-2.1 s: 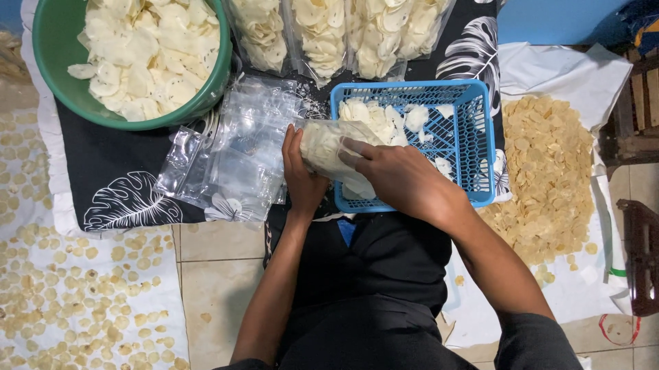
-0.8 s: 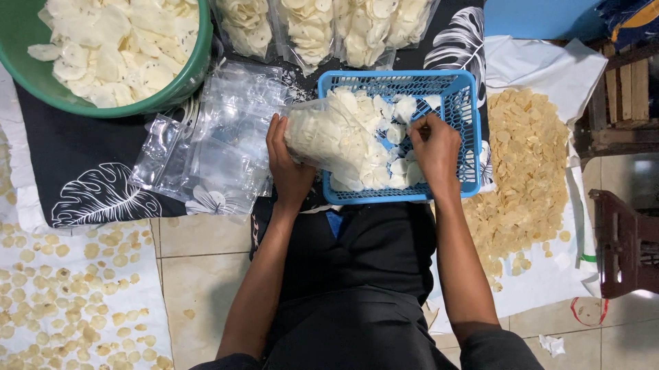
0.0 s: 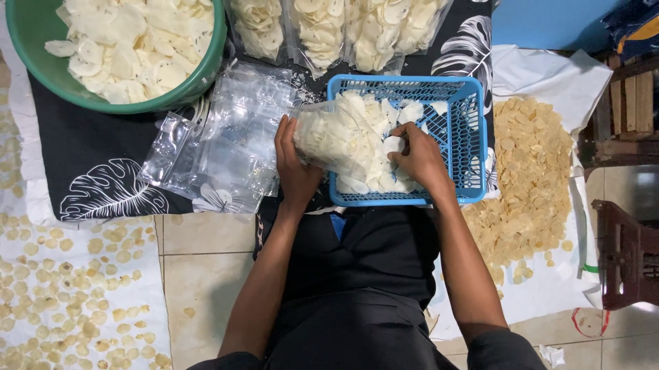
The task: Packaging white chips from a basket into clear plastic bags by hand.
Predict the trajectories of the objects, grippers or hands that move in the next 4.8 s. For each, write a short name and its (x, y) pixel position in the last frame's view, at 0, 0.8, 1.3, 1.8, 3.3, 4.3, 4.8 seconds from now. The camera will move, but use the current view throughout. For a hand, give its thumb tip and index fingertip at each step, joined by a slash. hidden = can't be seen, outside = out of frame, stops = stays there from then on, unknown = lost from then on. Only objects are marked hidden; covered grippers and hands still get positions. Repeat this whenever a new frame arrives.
small bunch of white chips: (393, 146) (357, 133) (339, 130) hidden hidden hidden hidden
right hand: (390, 157)/(397, 135) (364, 139)/(367, 129) (342, 143)/(343, 124) (385, 123)/(372, 114) (383, 146)/(389, 143) (353, 150)/(343, 140) (349, 140)/(349, 139)

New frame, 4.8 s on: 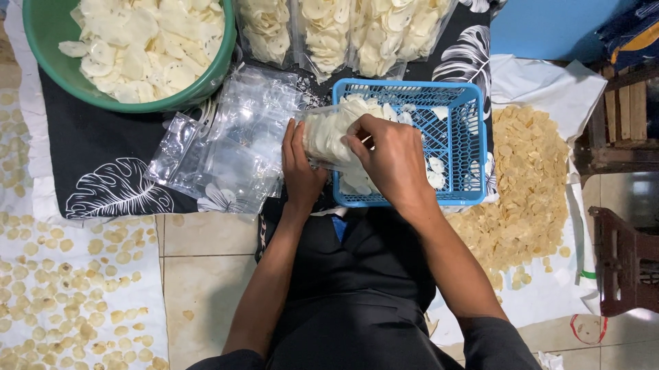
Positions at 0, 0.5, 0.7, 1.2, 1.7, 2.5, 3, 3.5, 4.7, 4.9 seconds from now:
right hand: (354, 139)/(355, 139) (348, 150)/(341, 138) (350, 144)/(351, 138) (433, 140)/(437, 133) (353, 187)/(373, 125) (419, 122)/(408, 110) (391, 145)/(389, 136) (391, 144)/(385, 136) (367, 131)/(372, 132) (365, 132)/(370, 143)

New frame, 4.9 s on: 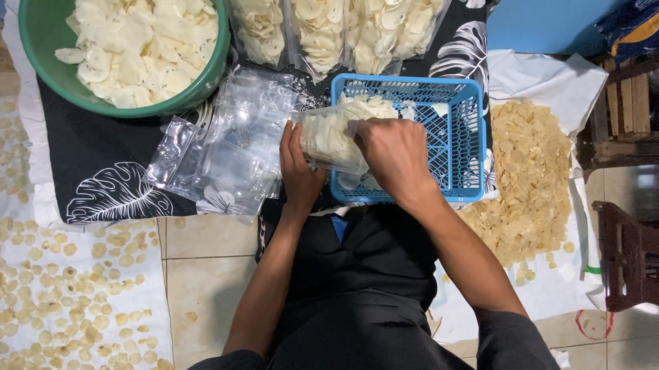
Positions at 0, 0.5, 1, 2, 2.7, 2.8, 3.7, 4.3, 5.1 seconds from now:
clear plastic bag filled with chips: (333, 138) (334, 135) (336, 135) (336, 133) (339, 132) (339, 132) (335, 139) (335, 135) (314, 121)
right hand: (362, 131)/(367, 142) (373, 125)/(370, 130) (372, 124)/(369, 122) (381, 155)/(377, 149) (379, 167)/(375, 152) (381, 161)/(377, 152) (366, 127)/(366, 120) (362, 130)/(360, 117) (402, 124)/(382, 120)

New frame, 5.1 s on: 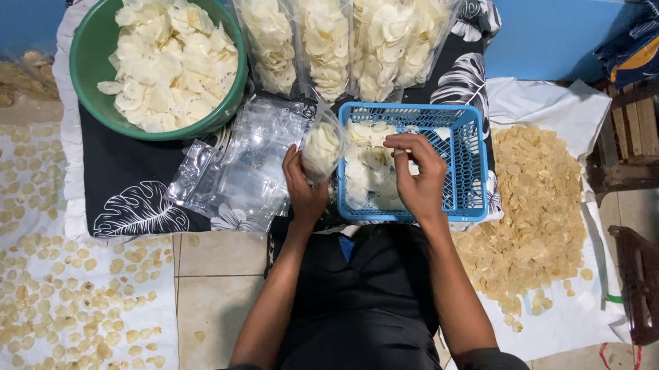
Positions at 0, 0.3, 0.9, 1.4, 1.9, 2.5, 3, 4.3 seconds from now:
clear plastic bag filled with chips: (323, 144) (283, 93) (349, 67) stops
empty clear plastic bag: (195, 174) (195, 174) (195, 174) (195, 174) (196, 172) (329, 153) (328, 168) (338, 136)
left hand: (327, 168)/(304, 152) (305, 130)/(282, 119) (330, 111)/(324, 94) (285, 104)/(265, 85) (197, 185)/(183, 182) (334, 195)/(333, 206) (341, 217)/(331, 224) (332, 187)/(330, 194)
right hand: (404, 146)/(385, 142) (373, 190)/(367, 183) (349, 233)/(352, 228) (346, 232)/(350, 228) (338, 234)/(342, 231) (337, 192)/(323, 165) (344, 213)/(321, 202) (359, 172)/(366, 175)

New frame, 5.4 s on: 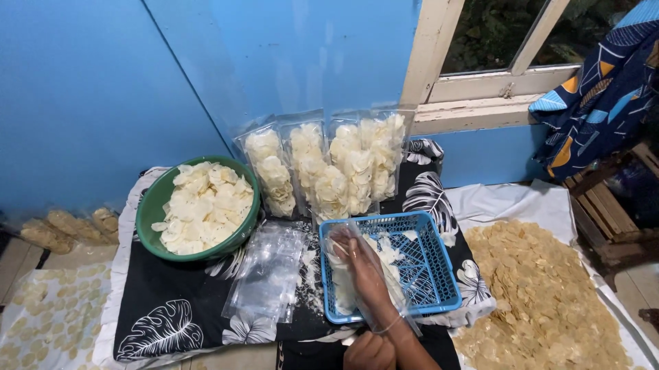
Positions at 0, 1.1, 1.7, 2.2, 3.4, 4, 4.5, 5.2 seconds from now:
empty clear plastic bag: (360, 277) (370, 330) (342, 300) (319, 274) (319, 265) (327, 266) stops
left hand: (392, 343)/(388, 348) (364, 360)/(367, 306) (330, 319)/(319, 278) (334, 282)/(297, 255) (337, 261)/(292, 253) (342, 266)/(299, 252) (346, 267)/(303, 251) (346, 268)/(306, 251)
right hand: (350, 244)/(345, 222) (360, 361)/(352, 353) (367, 299)/(351, 279) (332, 312)/(319, 296) (393, 284)/(384, 277) (390, 282)/(388, 271) (397, 274)/(397, 268) (390, 263)/(386, 257)

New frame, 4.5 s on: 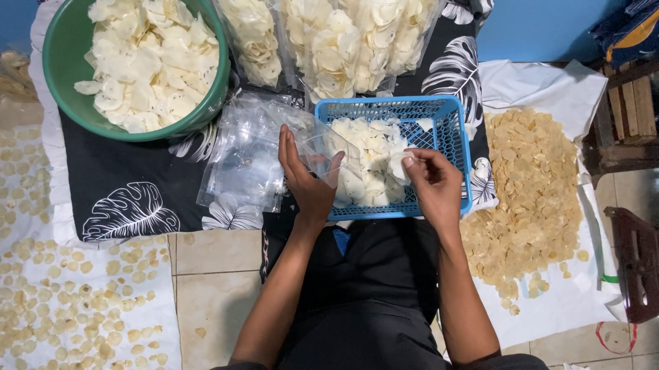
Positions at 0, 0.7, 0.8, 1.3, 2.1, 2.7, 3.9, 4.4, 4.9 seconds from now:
right hand: (405, 161)/(407, 154) (403, 152)/(399, 144) (400, 156)/(403, 143) (382, 153)/(374, 143) (371, 149)/(363, 145) (405, 141)/(393, 131) (367, 167)/(367, 156) (403, 169)/(407, 154) (384, 191)/(385, 166)

